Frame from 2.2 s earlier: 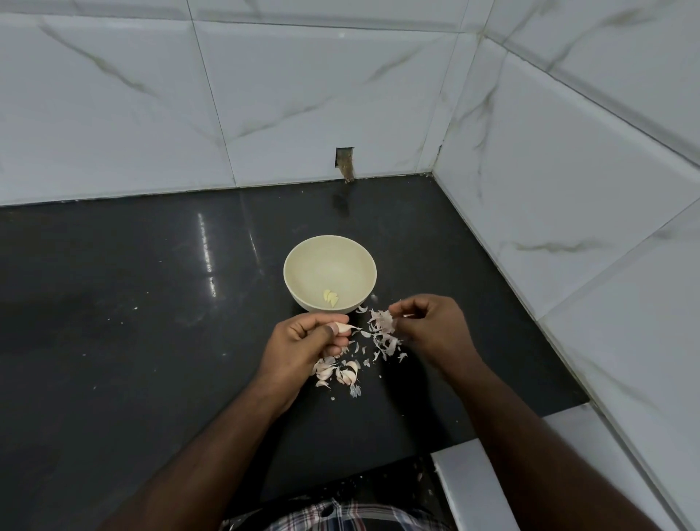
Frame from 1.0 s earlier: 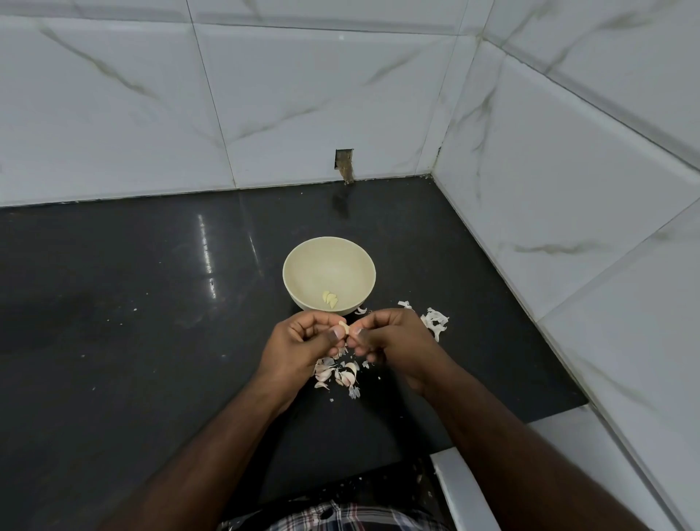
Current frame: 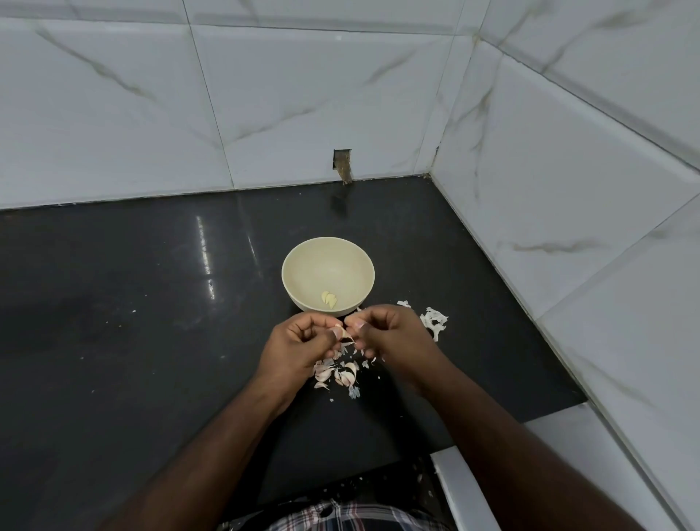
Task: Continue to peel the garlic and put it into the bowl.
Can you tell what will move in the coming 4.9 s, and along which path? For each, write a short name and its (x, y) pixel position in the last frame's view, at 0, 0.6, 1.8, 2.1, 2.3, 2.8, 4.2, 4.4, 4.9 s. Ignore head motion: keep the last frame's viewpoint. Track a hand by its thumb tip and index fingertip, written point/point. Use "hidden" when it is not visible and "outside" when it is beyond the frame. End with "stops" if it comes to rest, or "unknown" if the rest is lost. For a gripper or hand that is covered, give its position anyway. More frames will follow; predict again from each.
right hand: (351, 324)/(346, 329) (367, 328)/(363, 327) (354, 333)/(353, 338) (358, 343)/(354, 341) (359, 338)/(355, 335) (387, 319)/(381, 316) (364, 345)/(357, 341) (358, 335)/(355, 335) (357, 330)/(350, 323)

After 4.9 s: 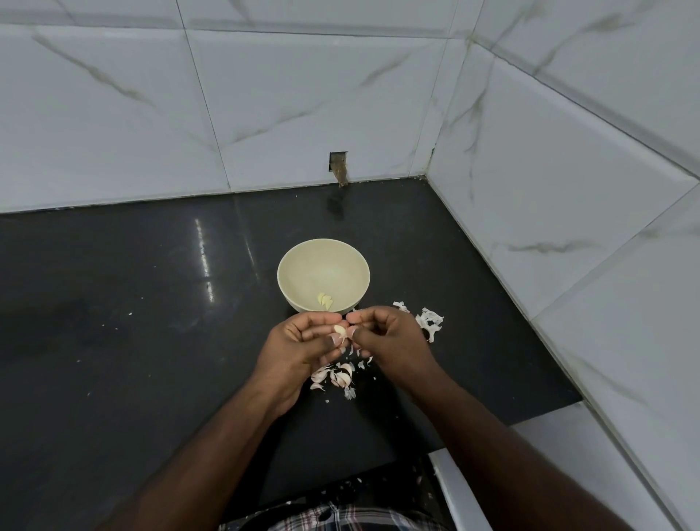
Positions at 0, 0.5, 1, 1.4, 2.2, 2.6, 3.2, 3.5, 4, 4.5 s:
pale garlic clove: (340, 331) (338, 332) (341, 336) (343, 337) (341, 332) (354, 310) (322, 298) stops
left hand: (340, 339)/(341, 321) (337, 341)/(341, 323) (340, 345)/(346, 326) (342, 344)/(345, 321) (334, 331)/(339, 331) (317, 332)/(335, 320) (304, 345)/(307, 333) (301, 349)/(311, 339) (307, 344)/(314, 333) (317, 347)/(323, 341)
right hand: (352, 330)/(345, 324) (384, 320)/(374, 309) (357, 336)/(351, 324) (357, 333)/(348, 324) (356, 325)/(346, 323) (353, 312)/(352, 307) (343, 322)/(336, 315) (325, 346)/(321, 329) (354, 349)/(345, 347) (342, 375)/(340, 370)

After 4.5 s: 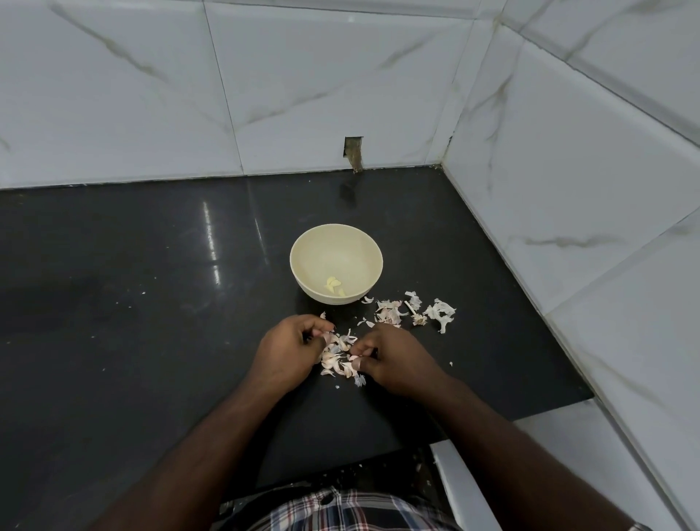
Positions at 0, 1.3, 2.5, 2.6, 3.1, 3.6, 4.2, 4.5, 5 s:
small garlic clove: hidden (333, 329) (344, 328) (345, 327) (344, 326) (344, 323) (346, 326) (339, 322) (347, 326)
left hand: (329, 333)/(335, 328) (335, 329)/(342, 322) (344, 326)/(351, 316) (345, 326)/(350, 318) (344, 326)/(350, 319) (343, 325)/(351, 317) (346, 333)/(347, 319) (340, 323)/(341, 317) (345, 325)/(346, 322)
right hand: (353, 362)/(351, 357) (354, 332)/(346, 333) (353, 333)/(350, 336) (352, 334)/(348, 335) (343, 324)/(360, 337) (354, 330)/(361, 337) (358, 327)/(352, 329) (364, 327)/(360, 330) (388, 320)/(376, 310)

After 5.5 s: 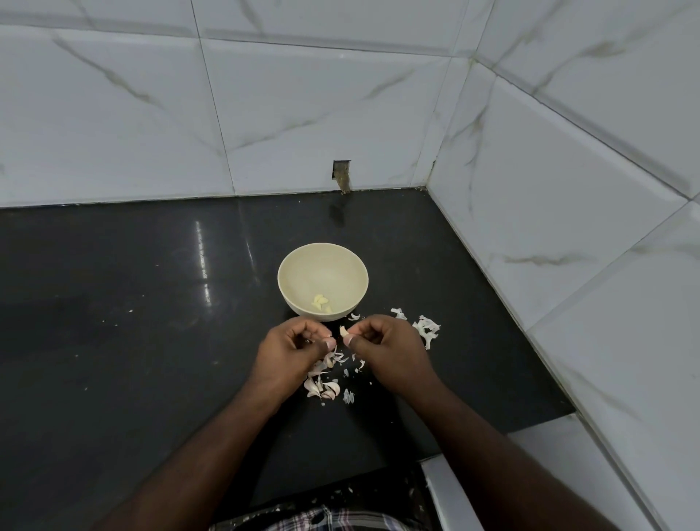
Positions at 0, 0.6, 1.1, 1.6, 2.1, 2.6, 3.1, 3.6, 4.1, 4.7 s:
small garlic clove: (345, 334) (340, 339) (337, 339) (338, 337) (328, 332) (330, 337) (327, 333) (331, 338) (334, 344) (335, 332)
left hand: (332, 341)/(330, 339) (340, 340)/(340, 331) (338, 341)/(337, 335) (336, 339)/(336, 335) (325, 333)/(326, 320) (331, 338)/(330, 331) (323, 333)/(326, 326) (331, 340)/(324, 334) (331, 351)/(314, 343) (334, 334)/(337, 333)
right hand: (347, 336)/(350, 340) (341, 340)/(344, 342) (344, 336)/(339, 340) (346, 337)/(343, 341) (373, 336)/(367, 335) (342, 337)/(338, 343) (368, 341)/(362, 339) (335, 336)/(334, 333) (337, 340)/(335, 340) (338, 332)/(336, 323)

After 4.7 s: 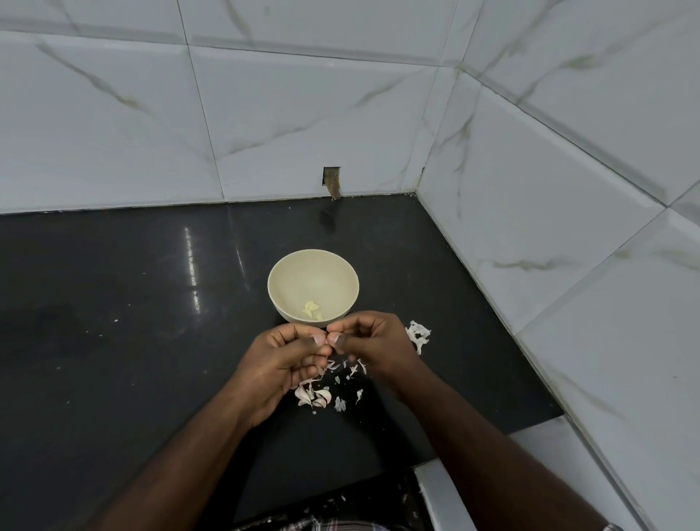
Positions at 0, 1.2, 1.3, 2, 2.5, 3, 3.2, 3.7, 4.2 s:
right hand: (329, 339)/(327, 330) (332, 331)/(328, 324) (332, 331)/(328, 325) (334, 332)/(336, 324) stops

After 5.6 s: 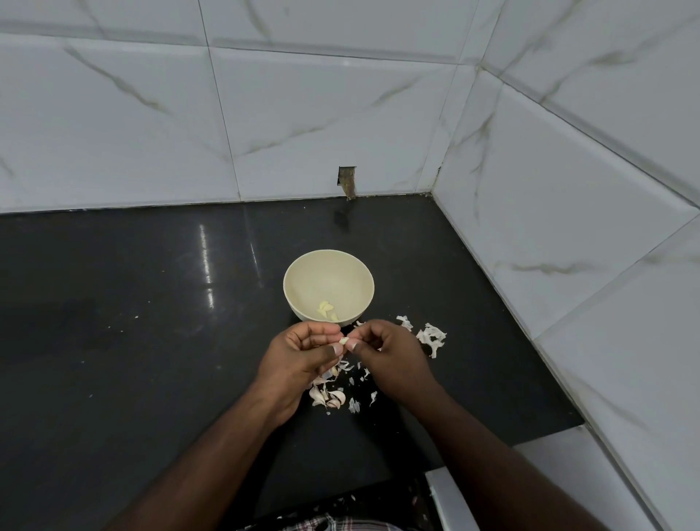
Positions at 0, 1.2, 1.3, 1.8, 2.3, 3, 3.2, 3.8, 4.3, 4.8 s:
left hand: (341, 348)/(339, 333) (341, 350)/(338, 333) (341, 350)/(339, 334) (335, 351)/(336, 333) (336, 344)/(337, 328) (339, 346)/(346, 335) (347, 345)/(350, 346) (339, 337)/(344, 345) stops
right hand: (349, 341)/(349, 344) (347, 355)/(347, 353) (347, 354)/(347, 354) (350, 348)/(349, 354) (372, 343)/(368, 338) (352, 349)/(350, 336) (348, 351)/(350, 343) (348, 346)/(346, 325) (357, 327)/(357, 323) (351, 337)/(345, 331)

